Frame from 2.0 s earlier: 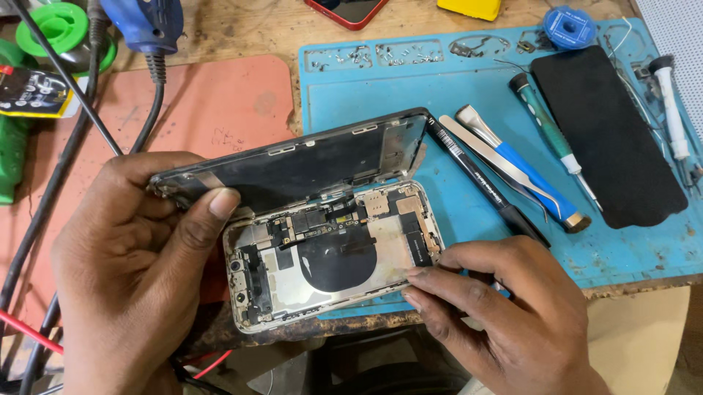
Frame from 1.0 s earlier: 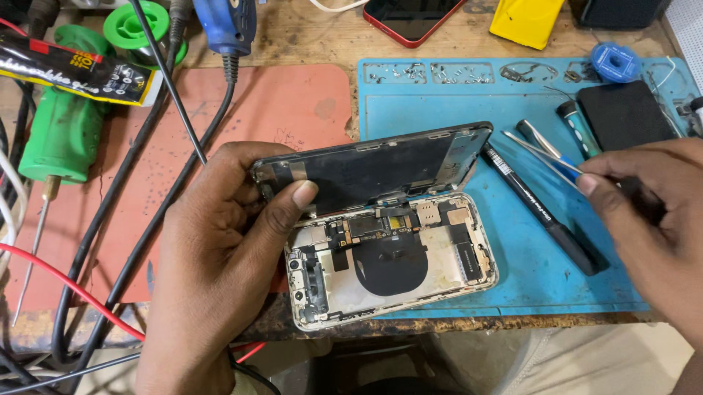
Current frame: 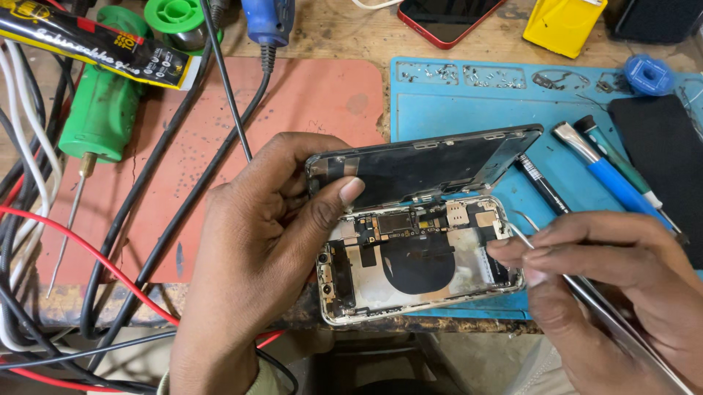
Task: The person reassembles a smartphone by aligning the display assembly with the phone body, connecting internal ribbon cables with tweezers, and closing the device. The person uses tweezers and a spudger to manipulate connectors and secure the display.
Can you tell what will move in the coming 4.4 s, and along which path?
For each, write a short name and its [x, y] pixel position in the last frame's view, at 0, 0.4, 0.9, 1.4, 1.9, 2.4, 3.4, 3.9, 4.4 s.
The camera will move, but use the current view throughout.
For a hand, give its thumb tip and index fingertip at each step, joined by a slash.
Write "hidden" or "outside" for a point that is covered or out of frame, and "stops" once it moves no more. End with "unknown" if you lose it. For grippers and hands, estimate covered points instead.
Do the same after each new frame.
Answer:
curved metal tweezers: [588, 294] [548, 292] [528, 296] [501, 286] [508, 292] [532, 276] [511, 286] [516, 293] [518, 284]
left hand: [354, 188]/[348, 163] [357, 188]/[348, 160] [356, 188]/[347, 160] [356, 186]/[349, 159] [359, 185]/[352, 158] [359, 186]/[350, 163] [357, 201]/[352, 172] [357, 206]/[353, 177] [356, 203]/[358, 174]
right hand: [533, 269]/[539, 253] [503, 280]/[508, 256] [495, 298]/[503, 267] [487, 308]/[487, 269] [489, 305]/[486, 270] [506, 283]/[529, 258] [496, 302]/[496, 272] [498, 303]/[512, 272] [502, 296]/[514, 269]

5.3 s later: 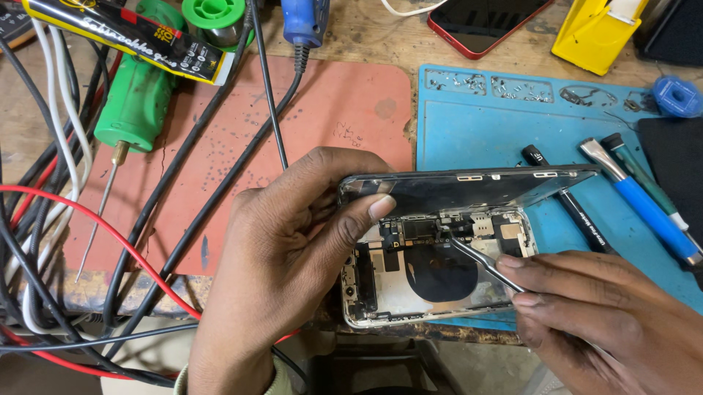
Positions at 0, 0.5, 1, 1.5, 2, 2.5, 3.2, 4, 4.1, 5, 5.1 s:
curved metal tweezers: [521, 290] [519, 288] [616, 258] [565, 204] stops
left hand: [382, 208]/[383, 175] [383, 209]/[383, 178] [382, 208]/[382, 179] [394, 208]/[393, 181] [392, 206]/[391, 182] [395, 202]/[392, 174] [396, 199]/[395, 173] [399, 201]/[402, 171] stops
right hand: [514, 312]/[532, 293] [515, 314]/[534, 292] [597, 276]/[620, 252] [583, 292]/[566, 249] [498, 272]/[469, 227] [484, 259]/[473, 216] [497, 274]/[466, 230] [520, 280]/[470, 232] [518, 288]/[473, 231] [511, 288]/[471, 226] [508, 291]/[473, 227]

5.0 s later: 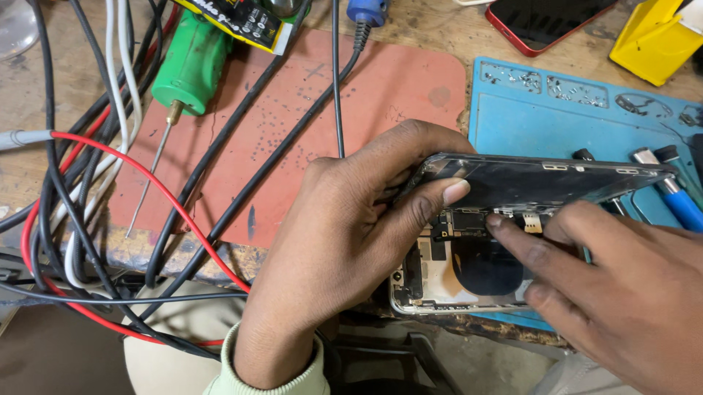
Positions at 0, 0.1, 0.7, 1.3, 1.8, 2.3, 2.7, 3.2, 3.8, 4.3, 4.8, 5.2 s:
white smartphone with black display: [483, 237] [484, 238] [487, 235] [487, 233] [487, 232] [487, 223] [487, 221] [483, 230] [486, 230] [494, 242] [490, 246] [491, 253]
left hand: [455, 193]/[459, 158] [459, 190]/[464, 159] [458, 187]/[462, 155] [469, 184]/[469, 143] [456, 185]/[456, 147] [454, 187]/[449, 149] [460, 179]/[454, 139] [444, 190]/[445, 155] [448, 191]/[448, 159] [446, 204]/[454, 177] [439, 217]/[452, 190] [393, 234]/[437, 201]
right hand: [536, 295]/[501, 229] [533, 297]/[503, 230] [561, 291]/[520, 243] [569, 275]/[520, 229] [566, 280]/[514, 232] [545, 280]/[501, 230] [544, 279]/[500, 232] [540, 320]/[486, 240] [542, 309]/[500, 248] [592, 282]/[585, 236] [633, 232]/[643, 196] [628, 235]/[641, 208]

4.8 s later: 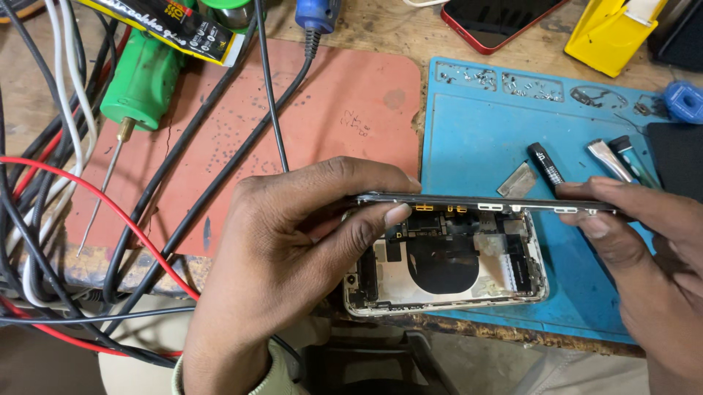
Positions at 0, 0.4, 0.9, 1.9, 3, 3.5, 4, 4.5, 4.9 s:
white smartphone with black display: [453, 244] [453, 250] [459, 242] [463, 246] [454, 257] [476, 239] [463, 269] [462, 271] [446, 259]
left hand: [392, 218]/[403, 191] [352, 237]/[391, 202] [406, 295]/[403, 225] [417, 332]/[416, 249] [409, 339]/[422, 235] [391, 303]/[462, 210] [420, 308]/[418, 251] [414, 310]/[416, 260] [388, 284]/[370, 239]
right hand: [595, 222]/[602, 186] [588, 225]/[599, 198] [572, 236]/[589, 214] [544, 283]/[525, 230] [501, 310]/[495, 242] [530, 241]/[560, 173] [559, 274]/[559, 235] [540, 273]/[546, 241] [533, 283]/[535, 254]

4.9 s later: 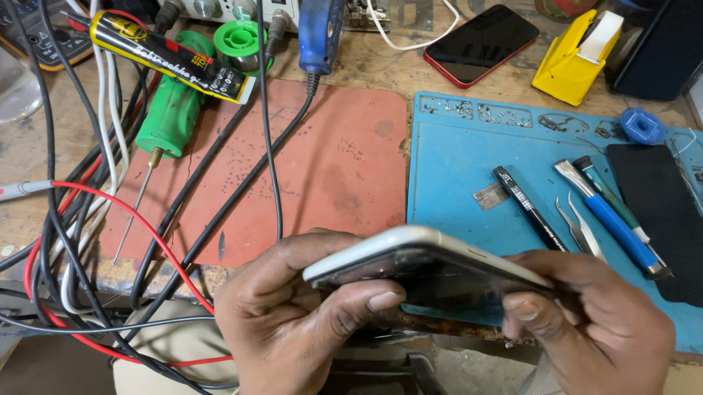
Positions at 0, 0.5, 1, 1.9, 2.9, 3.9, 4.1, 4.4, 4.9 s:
white smartphone with black display: [434, 269] [450, 289] [509, 261] [496, 299] [479, 278] [474, 275] [472, 276] [464, 268] [504, 319]
left hand: [381, 288]/[364, 249] [408, 280]/[395, 237] [497, 287]/[488, 286] [482, 335]/[460, 292] [465, 309]/[449, 274] [410, 341]/[397, 292] [408, 338]/[393, 294] [354, 315]/[352, 276] [456, 361]/[435, 315]
right hand: [516, 290]/[517, 264] [523, 307]/[511, 285] [566, 259]/[525, 255] [554, 320]/[568, 282] [510, 292]/[512, 269] [449, 311]/[452, 277] [450, 311]/[454, 275] [540, 260]/[601, 186] [622, 319]/[603, 276]

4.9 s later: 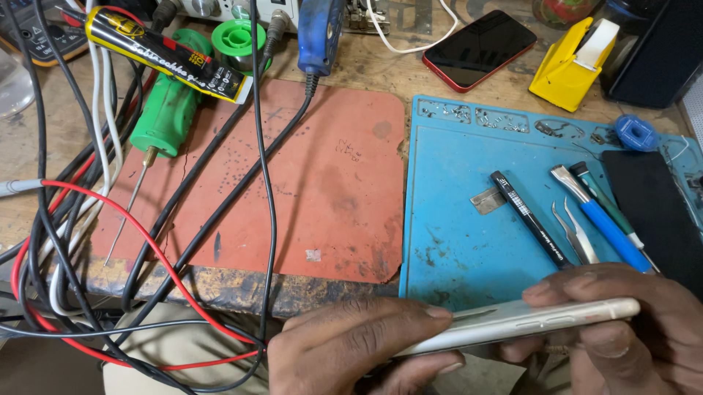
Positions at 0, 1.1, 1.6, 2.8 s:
white smartphone with black display: [500, 324] [484, 308] [446, 293] [474, 298]
left hand: [453, 366]/[432, 320] [456, 364]/[438, 319] [416, 317]/[374, 291] [479, 371]/[467, 342]
right hand: [615, 324]/[597, 281] [520, 320]/[520, 264] [516, 293]/[519, 261] [574, 378]/[567, 328]

